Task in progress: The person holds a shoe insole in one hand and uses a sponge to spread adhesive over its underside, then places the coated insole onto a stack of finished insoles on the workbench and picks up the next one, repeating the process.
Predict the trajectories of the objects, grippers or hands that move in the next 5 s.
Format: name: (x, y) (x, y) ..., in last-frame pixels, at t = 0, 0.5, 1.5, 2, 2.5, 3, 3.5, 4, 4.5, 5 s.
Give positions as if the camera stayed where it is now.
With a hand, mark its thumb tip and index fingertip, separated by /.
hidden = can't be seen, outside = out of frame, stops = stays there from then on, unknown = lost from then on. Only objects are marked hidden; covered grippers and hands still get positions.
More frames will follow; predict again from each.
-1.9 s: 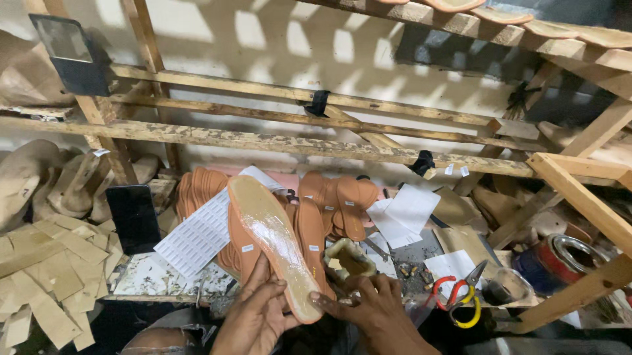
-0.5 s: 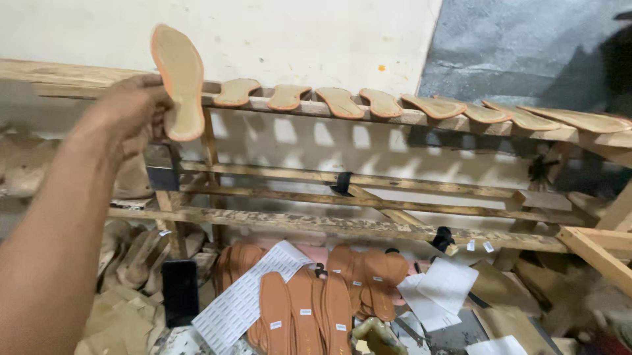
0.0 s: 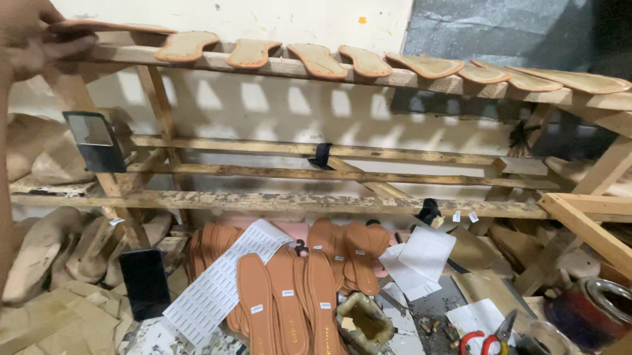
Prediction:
tan insole with orange rim: (114, 28) (134, 33) hidden hidden hidden hidden hidden hidden hidden hidden
stack of orange and tan insoles: (284, 301) (284, 301) (284, 301) (266, 328) (224, 349) outside (232, 351) (209, 309) outside outside

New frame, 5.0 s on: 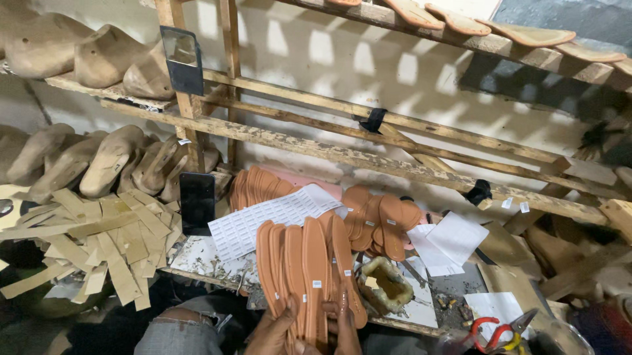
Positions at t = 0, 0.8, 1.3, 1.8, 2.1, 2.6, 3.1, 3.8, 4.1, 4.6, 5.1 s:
stack of orange and tan insoles: (294, 284) (295, 262) (286, 283) (268, 283) (280, 285) (290, 283) (284, 286) (269, 279) (271, 281) (270, 279) (281, 282)
tan insole with orange rim: hidden hidden hidden hidden hidden (332, 260) (332, 260) (332, 260) (332, 260) (331, 262) (350, 255)
left hand: (287, 294)/(294, 286) (303, 256)/(304, 251) (305, 287)/(294, 268) (294, 286)/(252, 254) (301, 292)/(268, 257) (292, 296)/(285, 274) (277, 292)/(271, 271) (271, 293)/(272, 278) (277, 294)/(274, 273) (282, 284)/(266, 264) (286, 287)/(272, 273)
right hand: (325, 318)/(343, 283) (325, 305)/(349, 270) (356, 310)/(378, 287) (297, 294)/(336, 253) (323, 286)/(362, 254) (317, 324)/(361, 286) (306, 321)/(340, 278) (294, 317)/(329, 275) (313, 310)/(338, 275) (331, 309)/(340, 277) (357, 308)/(386, 270)

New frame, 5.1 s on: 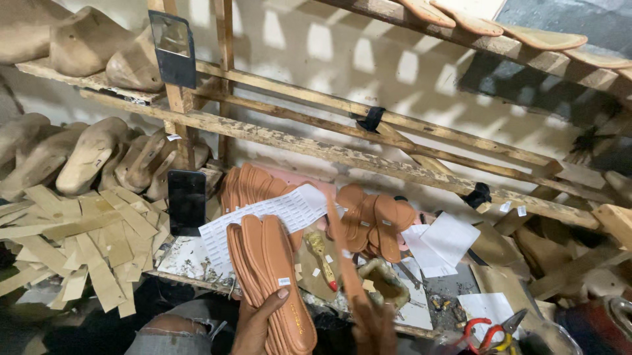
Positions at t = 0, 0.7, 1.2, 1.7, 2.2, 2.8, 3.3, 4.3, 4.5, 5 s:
stack of orange and tan insoles: (274, 284) (314, 245) (310, 253) (311, 236) (320, 266) (298, 257) (300, 272) (304, 289) (298, 288) (295, 287)
tan insole with orange rim: (346, 256) hidden hidden hidden hidden hidden (365, 261) (353, 241) stops
left hand: (280, 289)/(265, 274) (309, 257)/(285, 224) (313, 253)/(300, 233) (304, 237)/(294, 225) (315, 262)/(309, 241) (280, 255)/(290, 234) (277, 260)/(319, 247) (319, 282)/(320, 267) (312, 280)/(308, 265) (310, 291)/(313, 280)
right hand: (352, 311)/(382, 272) (317, 288)/(366, 257) (320, 263)/(354, 243) (321, 267)/(371, 237) (341, 249)/(374, 223) (323, 305)/(361, 271) (338, 301)/(361, 274) (377, 297)/(381, 271) (374, 304)/(378, 270) (399, 283)/(394, 279)

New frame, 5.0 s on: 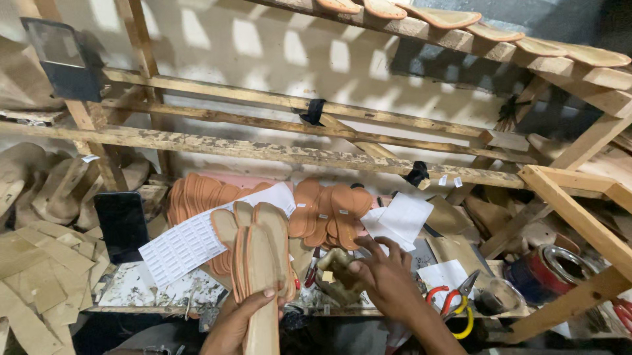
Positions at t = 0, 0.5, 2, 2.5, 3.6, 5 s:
stack of orange and tan insoles: (255, 291) (264, 294) (260, 296) (254, 302) (239, 298) (240, 296)
tan insole with orange rim: (263, 293) (272, 294) (268, 297) (258, 303) (246, 299) (249, 298)
left hand: (270, 292)/(274, 280) (267, 288)/(282, 277) (257, 295)/(270, 280) (238, 276)/(269, 271) (232, 279)/(259, 276) (238, 282)/(252, 270)
right hand: (354, 268)/(351, 265) (363, 258)/(352, 274) (317, 271)/(286, 235) (297, 277)/(256, 262) outside outside

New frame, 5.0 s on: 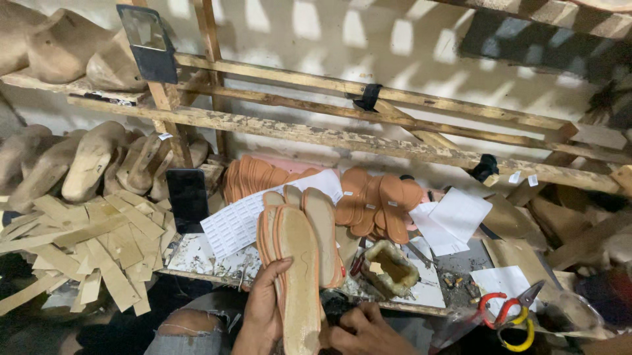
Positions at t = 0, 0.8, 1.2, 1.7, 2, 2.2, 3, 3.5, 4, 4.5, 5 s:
stack of orange and tan insoles: (289, 276) (281, 273) (269, 266) (274, 267) (274, 274) (282, 274) (290, 266) (300, 260) (292, 267) (303, 276) (311, 281)
tan insole with orange rim: (299, 279) (292, 277) (286, 269) (313, 247) (426, 204) (598, 140) (631, 151) stops
left hand: (288, 263)/(301, 253) (275, 258)/(287, 246) (274, 255)/(261, 233) (268, 251)/(268, 233) (256, 246)/(278, 236) (264, 249)/(287, 243) (288, 250)/(300, 237) (307, 261)/(299, 238) (294, 252)/(308, 247) (304, 262)/(310, 249) (310, 271)/(319, 261)
right hand: (338, 347)/(323, 339) (325, 330)/(314, 306) (308, 329)/(348, 277) (357, 305)/(379, 261) (497, 291)/(488, 249) (625, 220)/outside (566, 189)/(579, 146) (317, 326)/(345, 252) (349, 314)/(363, 257) (394, 273)/(391, 261) (397, 280)/(394, 265)

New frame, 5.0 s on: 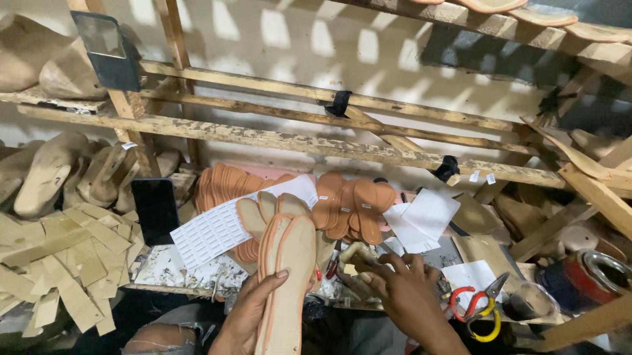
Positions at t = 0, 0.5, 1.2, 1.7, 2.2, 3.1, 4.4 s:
stack of orange and tan insoles: (285, 286) (297, 286) (303, 289) (302, 288) (296, 288) (298, 298) (296, 296)
left hand: (284, 277)/(294, 266) (289, 291)/(300, 273) (293, 302)/(308, 272) (291, 299)/(307, 274) (288, 276)/(305, 269) (285, 269)/(310, 271) (277, 276)/(300, 271)
right hand: (370, 280)/(367, 266) (381, 255)/(363, 246) (346, 288)/(340, 245) (347, 272)/(335, 231) (333, 315)/(303, 293) (332, 298)/(287, 296) (339, 283)/(289, 280)

